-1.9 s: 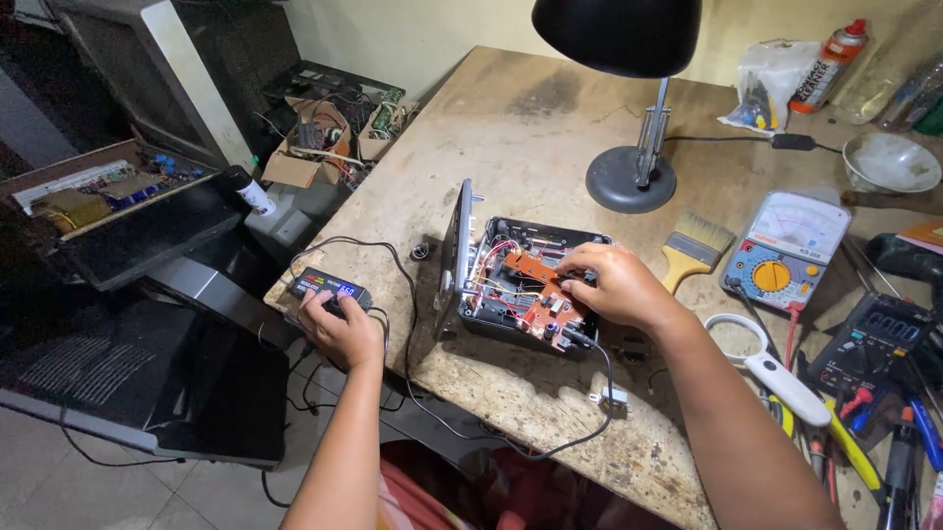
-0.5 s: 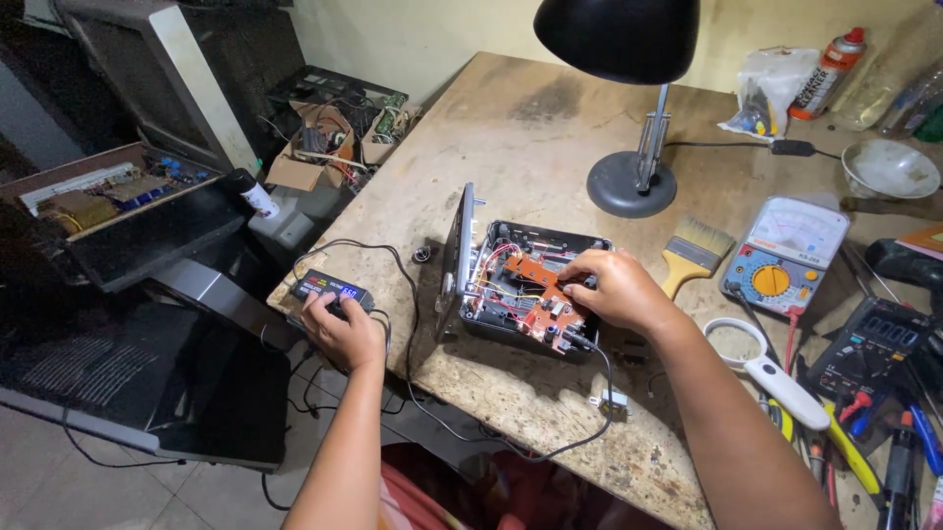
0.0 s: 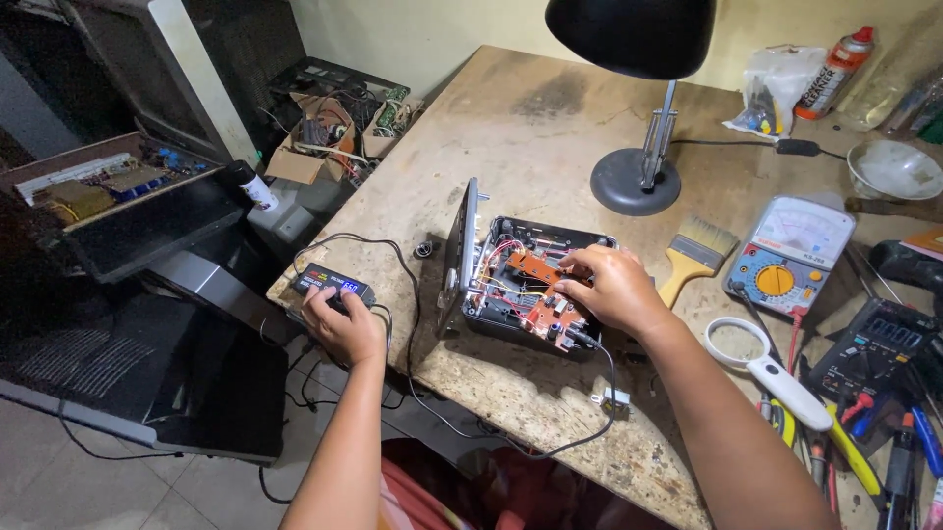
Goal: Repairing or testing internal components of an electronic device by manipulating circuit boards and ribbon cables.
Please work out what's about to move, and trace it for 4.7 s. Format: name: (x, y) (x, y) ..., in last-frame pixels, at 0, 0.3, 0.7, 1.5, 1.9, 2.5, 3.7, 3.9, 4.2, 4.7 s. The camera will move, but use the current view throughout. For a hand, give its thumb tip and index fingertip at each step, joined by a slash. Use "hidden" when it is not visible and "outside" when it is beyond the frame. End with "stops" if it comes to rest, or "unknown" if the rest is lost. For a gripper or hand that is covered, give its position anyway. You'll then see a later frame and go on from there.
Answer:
right hand: (563, 286)/(560, 267) (566, 287)/(560, 270) (561, 287)/(560, 267) (563, 289)/(560, 265) (567, 287)/(561, 269) (565, 288)/(563, 271) (615, 229)/(619, 213) (641, 241)/(643, 233) (551, 334)/(561, 319) (550, 339)/(551, 326)

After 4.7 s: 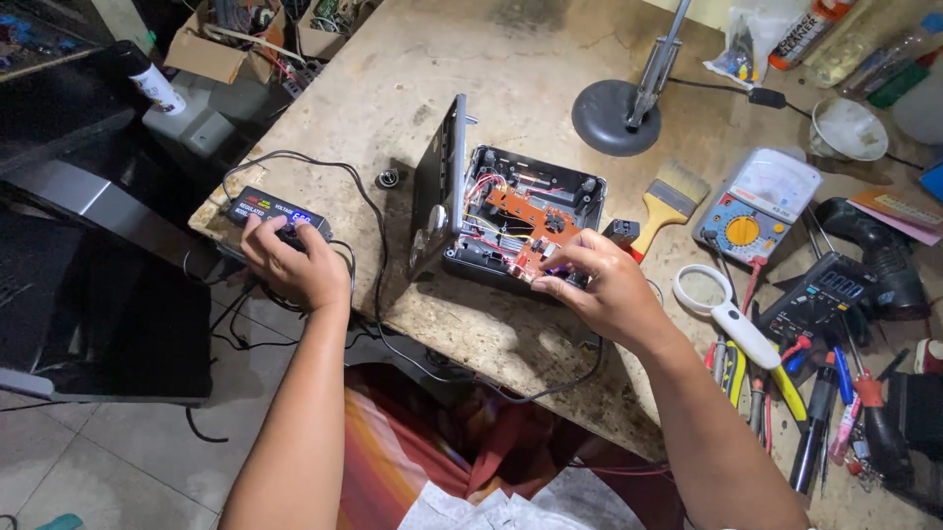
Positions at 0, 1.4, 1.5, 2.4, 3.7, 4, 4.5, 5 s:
orange-brown circuit board: (538, 233) (552, 221) (550, 218) (549, 219) (562, 220) (562, 221) (560, 222) (553, 218)
right hand: (540, 284)/(541, 270) (544, 276)/(541, 260) (544, 281)/(537, 264) (542, 282)/(536, 264) (563, 273)/(540, 262) (563, 274)/(539, 261) (556, 276)/(543, 267) (553, 275)/(538, 266)

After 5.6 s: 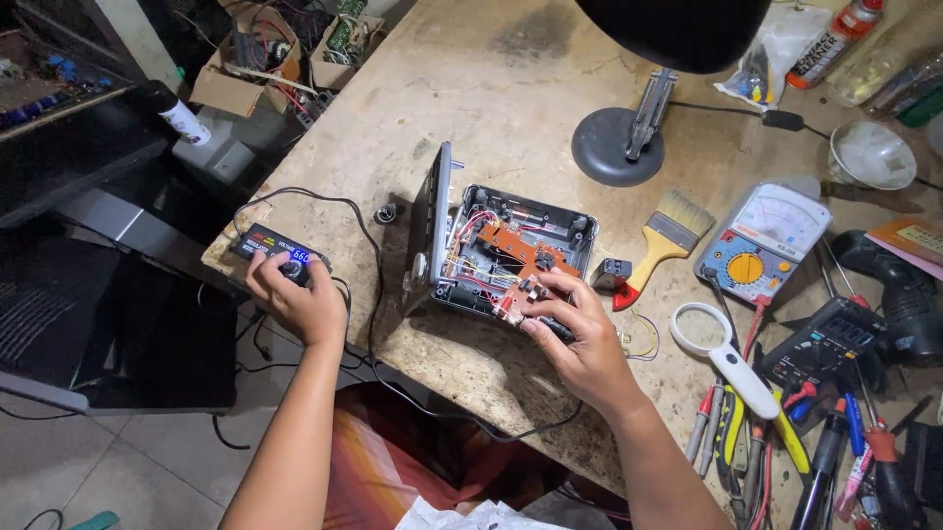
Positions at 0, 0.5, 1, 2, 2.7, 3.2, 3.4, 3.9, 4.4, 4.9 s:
left hand: (312, 261)/(287, 259) (314, 259)/(285, 258) (315, 259)/(261, 246) (323, 262)/(261, 253) (320, 261)/(265, 254) stops
right hand: (525, 323)/(523, 311) (558, 276)/(555, 256) (548, 270)/(542, 258) (544, 268)/(539, 262) (536, 261)/(543, 259) (537, 265)/(539, 258) (538, 263)/(541, 259) (535, 263)/(546, 259) (539, 263)/(537, 258) (536, 265)/(544, 257)

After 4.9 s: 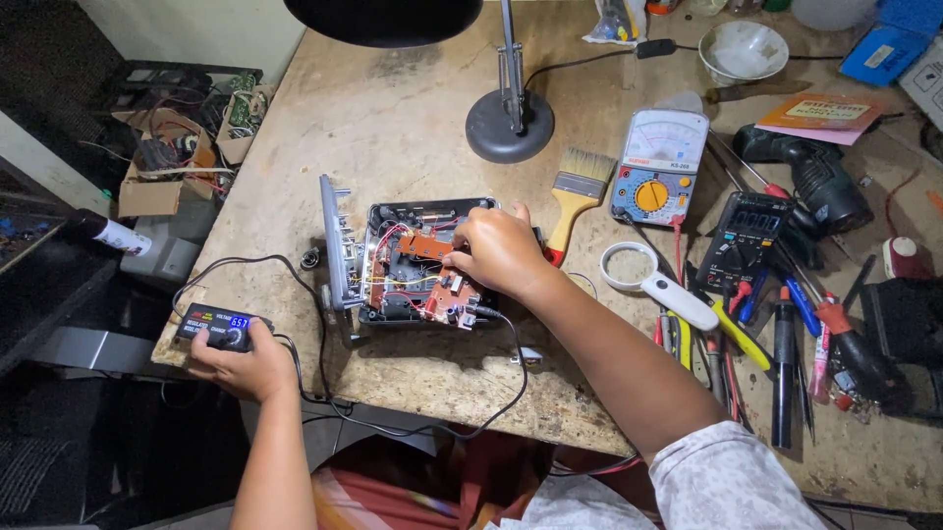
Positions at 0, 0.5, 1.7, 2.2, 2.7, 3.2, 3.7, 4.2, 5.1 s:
right hand: (450, 261)/(458, 250) (463, 243)/(462, 241) (454, 259)/(458, 252) (459, 257)/(457, 255) (456, 258)/(458, 251) stops

